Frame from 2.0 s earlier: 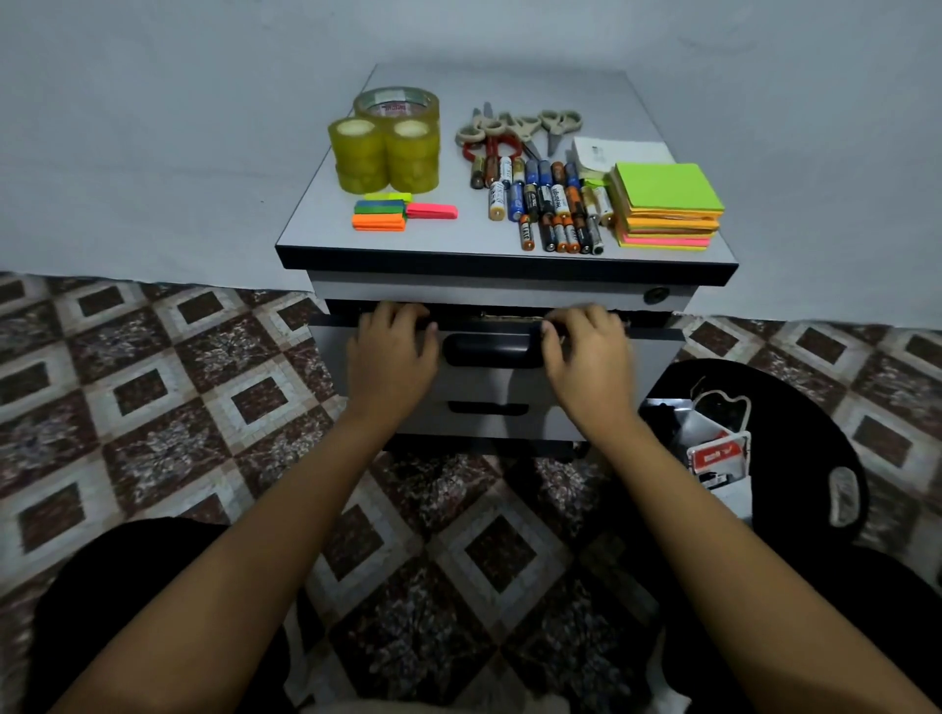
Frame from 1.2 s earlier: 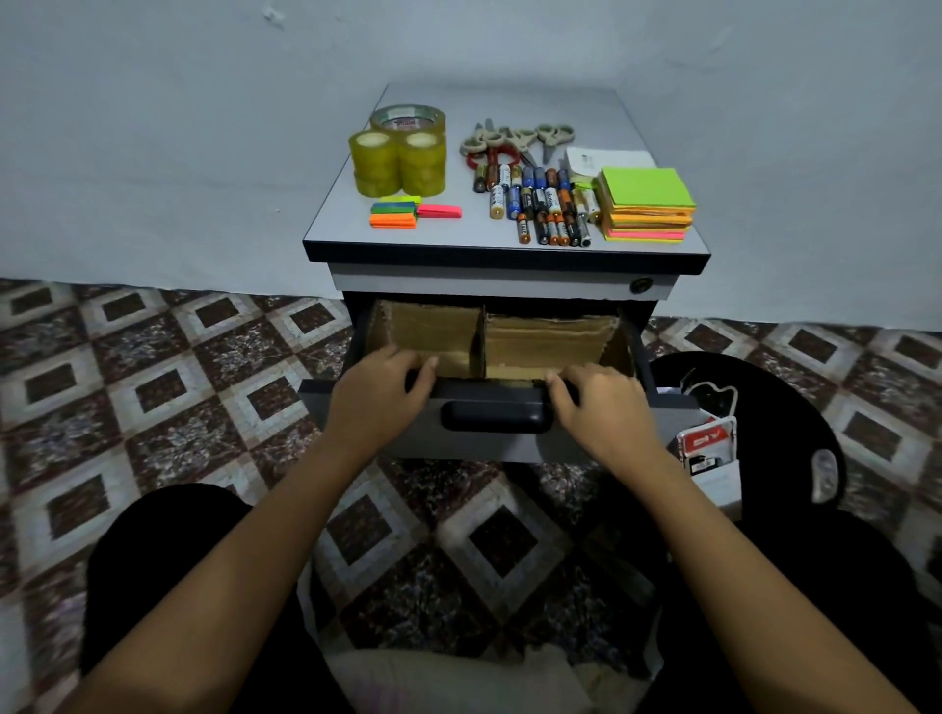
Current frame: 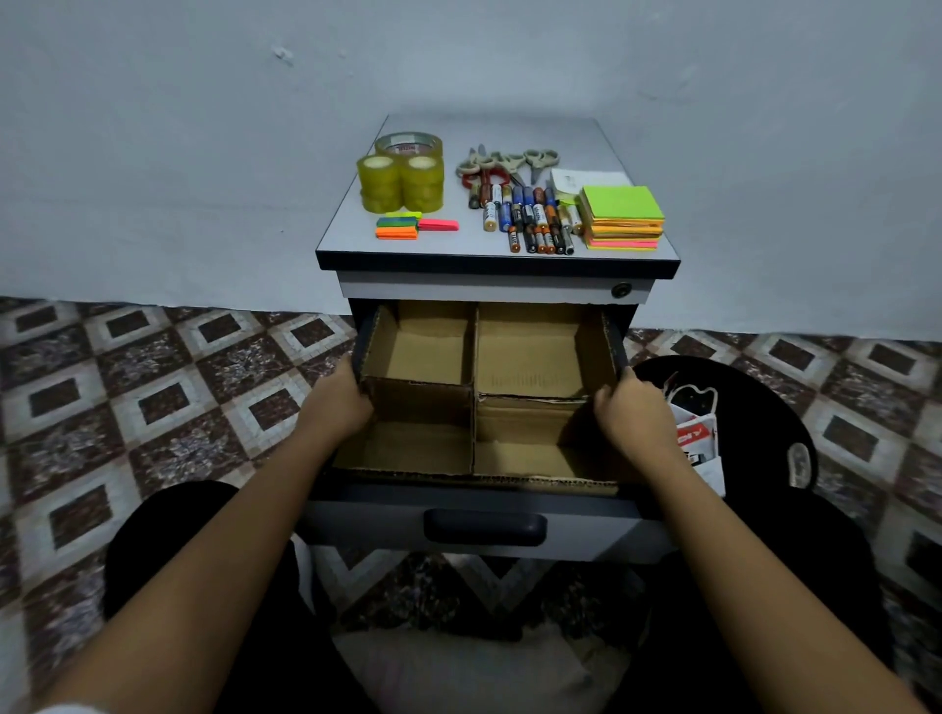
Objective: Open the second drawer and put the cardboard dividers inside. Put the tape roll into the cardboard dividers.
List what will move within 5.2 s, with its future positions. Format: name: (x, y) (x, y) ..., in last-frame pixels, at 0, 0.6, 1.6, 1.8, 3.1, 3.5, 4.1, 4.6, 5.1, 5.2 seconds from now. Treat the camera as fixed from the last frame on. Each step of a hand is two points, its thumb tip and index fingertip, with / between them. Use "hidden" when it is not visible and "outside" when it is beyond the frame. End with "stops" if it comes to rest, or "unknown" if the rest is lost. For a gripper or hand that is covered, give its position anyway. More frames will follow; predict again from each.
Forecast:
small yellowish tape roll: (378, 168) (378, 168) (378, 168) (377, 167) (443, 349) (453, 344) (447, 326) stops
small yellowish tape roll: (422, 169) (422, 169) (422, 169) (421, 166) (509, 346) (505, 351) (480, 335) (415, 342) (409, 348) (409, 348)
left hand: (366, 393)/(354, 359) (369, 397)/(356, 365) (372, 171)/(342, 138) (388, 179)/(353, 144) (453, 366)/(444, 356) (457, 350)/(452, 349) (424, 334)/(424, 316) (375, 354)/(363, 327) stops
right hand: (606, 387)/(625, 381) (610, 394)/(624, 390) (425, 161)/(437, 141) (412, 168)/(431, 145) (493, 358)/(518, 318) (489, 363)/(515, 322) (466, 347)/(486, 301) (408, 355)/(421, 333) (418, 350)/(423, 354) (419, 352)/(424, 353)

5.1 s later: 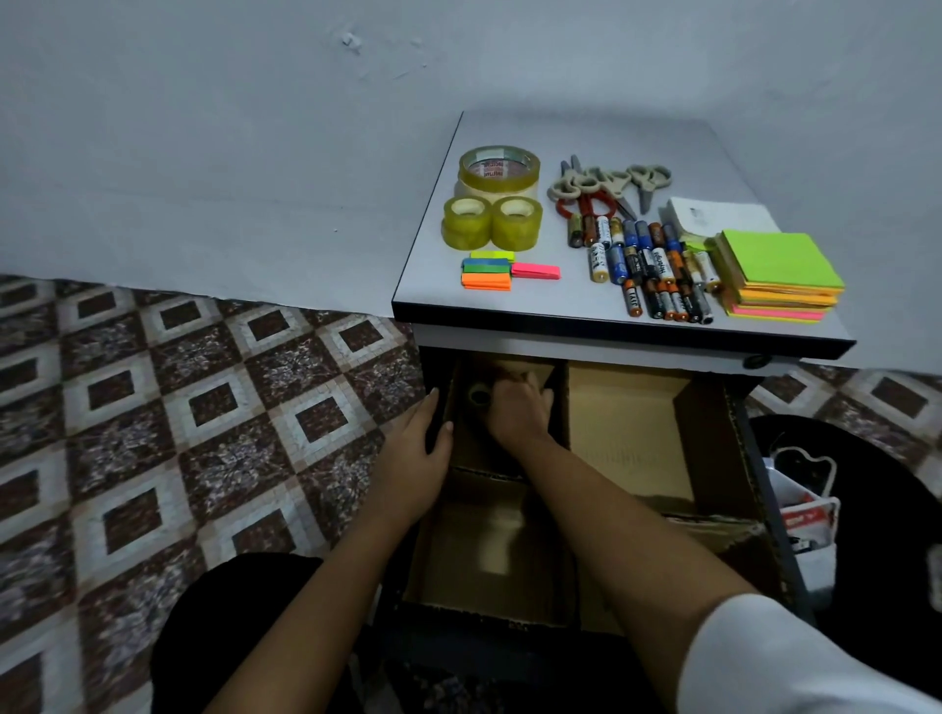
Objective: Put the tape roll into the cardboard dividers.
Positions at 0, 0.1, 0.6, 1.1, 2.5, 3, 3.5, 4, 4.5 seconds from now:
small yellowish tape roll: (467, 216) (467, 216) (467, 216) (467, 216) (505, 399) (535, 397) (537, 393) hidden hidden
small yellowish tape roll: (517, 216) (517, 216) (517, 216) (517, 216) (572, 374) (586, 418) (586, 415) (494, 396) (480, 388)
left hand: (448, 418)/(433, 380) (448, 419)/(433, 381) (447, 417)/(435, 381) (460, 243)/(443, 210) (516, 414)/(496, 364) (548, 407)/(539, 397) (549, 411)/(538, 385) (452, 424)/(431, 388) (453, 427)/(433, 385)
right hand: (491, 402)/(495, 404) (492, 403)/(495, 402) (481, 411)/(492, 387) (532, 257)/(549, 220) (557, 397)/(585, 353) (572, 439)/(605, 398) (572, 437)/(605, 396) (482, 411)/(499, 389) (481, 400)/(503, 391)

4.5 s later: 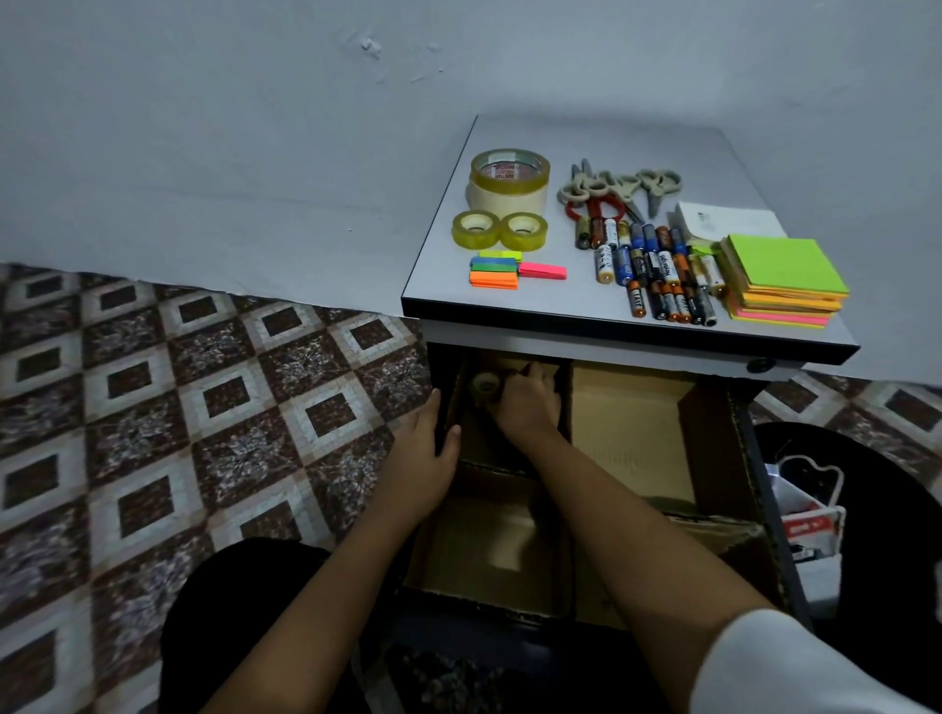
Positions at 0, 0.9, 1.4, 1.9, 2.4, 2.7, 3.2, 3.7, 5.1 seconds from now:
small yellowish tape roll: (475, 230) (475, 230) (475, 228) (475, 227) (498, 268) (513, 388) (542, 391) (540, 385) hidden
small yellowish tape roll: (523, 231) (523, 231) (523, 229) (521, 228) (562, 250) (580, 356) (603, 405) (597, 397) (486, 377)
left hand: (458, 422)/(439, 381) (460, 377)/(447, 338) (485, 224)/(449, 196) (490, 234)/(463, 212) (523, 285)/(488, 243) (523, 407)/(506, 355) (557, 404)/(542, 383) (558, 403)/(540, 366) (453, 416)/(435, 383)
right hand: (487, 397)/(508, 389) (512, 359)/(525, 331) (516, 215)/(551, 210) (508, 234)/(539, 232) (540, 263)/(567, 231) (565, 371)/(593, 318) (590, 418)/(618, 370) (583, 410)/(610, 363) (480, 393)/(501, 371)

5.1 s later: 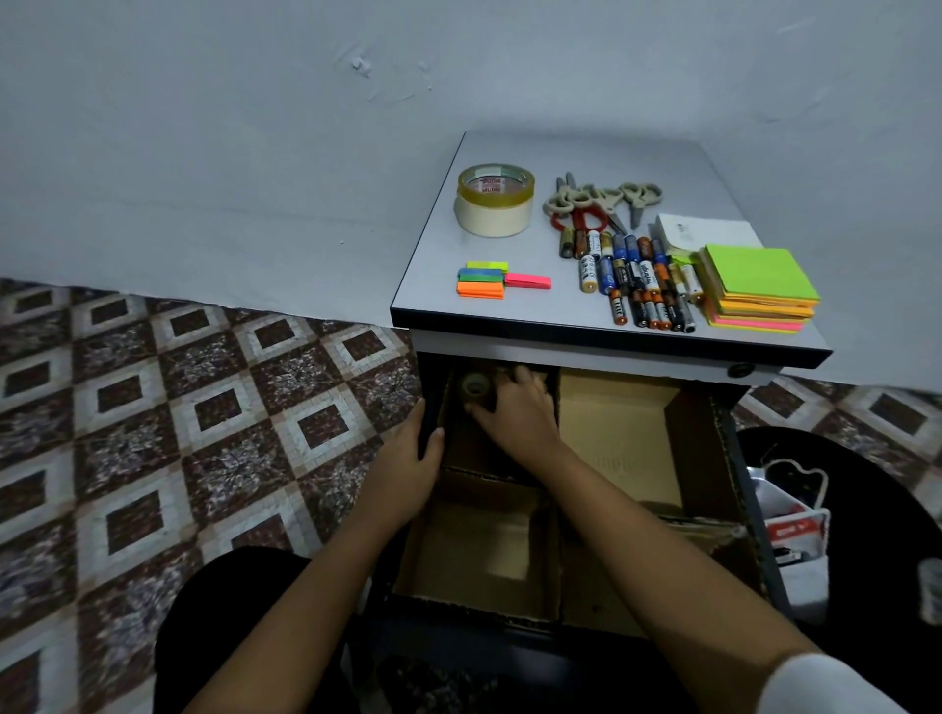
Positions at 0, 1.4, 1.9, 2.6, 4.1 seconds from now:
large clear tape roll: (496, 185) (496, 182) (554, 159) (577, 197) (596, 415)
cream masking tape roll: (493, 215) (493, 215) (500, 200) (479, 220) (514, 447)
left hand: (443, 424)/(425, 392) (465, 215)/(436, 176) (524, 222)/(477, 193) (514, 241)/(453, 180) (505, 472)/(521, 404)
right hand: (469, 401)/(490, 379) (480, 187)/(519, 167) (534, 171)/(571, 155) (559, 225)/(617, 135) (584, 451)/(637, 351)

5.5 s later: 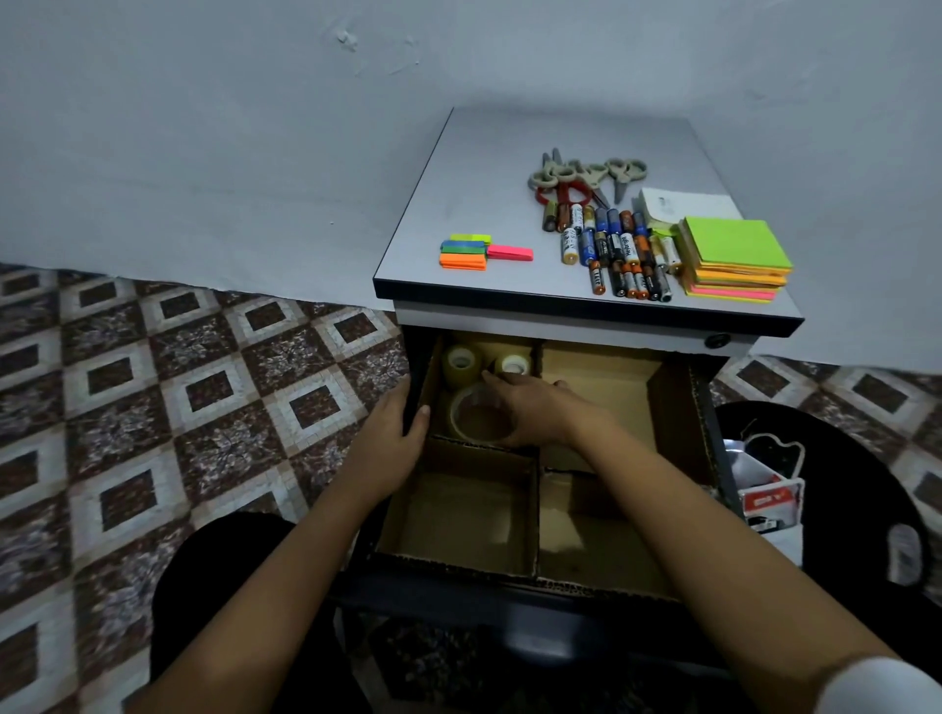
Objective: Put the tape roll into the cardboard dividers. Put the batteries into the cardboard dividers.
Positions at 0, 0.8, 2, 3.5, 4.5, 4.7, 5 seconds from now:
orange and black battery: (596, 277) (596, 277) hidden (574, 309) hidden hidden hidden
slim silver and black battery: (664, 284) (664, 284) hidden (662, 308) (541, 455) (539, 455) (526, 457)
left hand: (427, 403)/(406, 369) (427, 407)/(410, 371) (588, 276)/(582, 285) (581, 303)/(576, 311) (509, 559)/(504, 555) (512, 549)/(513, 552) (503, 472)/(519, 471)
right hand: (495, 435)/(482, 364) (504, 408)/(496, 355) (676, 272)/(680, 287) (669, 321)/(663, 334) (551, 466)/(547, 468) (547, 465)/(542, 468) (538, 470)/(530, 472)

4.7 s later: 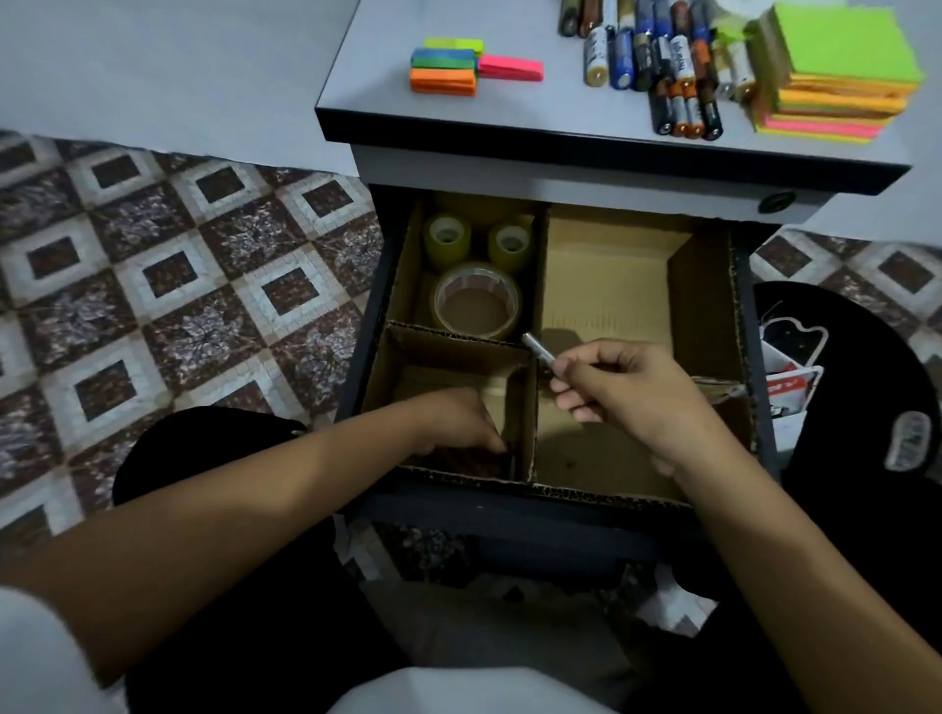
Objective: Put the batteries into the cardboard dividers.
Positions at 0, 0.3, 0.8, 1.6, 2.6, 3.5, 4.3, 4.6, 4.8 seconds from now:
slim silver and black battery: (540, 350) (525, 354) (497, 377) (499, 458) (509, 461) stops
black and copper battery: (711, 116) (711, 116) (711, 116) (711, 116) (711, 116) (711, 120) (724, 121) (729, 121) (732, 121)
left hand: (505, 448)/(506, 451) (497, 369)/(516, 369) (497, 365)/(500, 373) (499, 445)/(491, 449) (570, 212)/(557, 220) (668, 100)/(648, 99) (631, 107)/(630, 99) (660, 93)/(648, 92) (678, 110)/(668, 100)
right hand: (549, 362)/(544, 366) (538, 368)/(529, 371) (548, 364)/(534, 362) (667, 358)/(696, 324) (716, 253)/(728, 216) (729, 106)/(708, 99) (735, 131)/(727, 129) (728, 130)/(737, 135) (730, 119)/(737, 151)

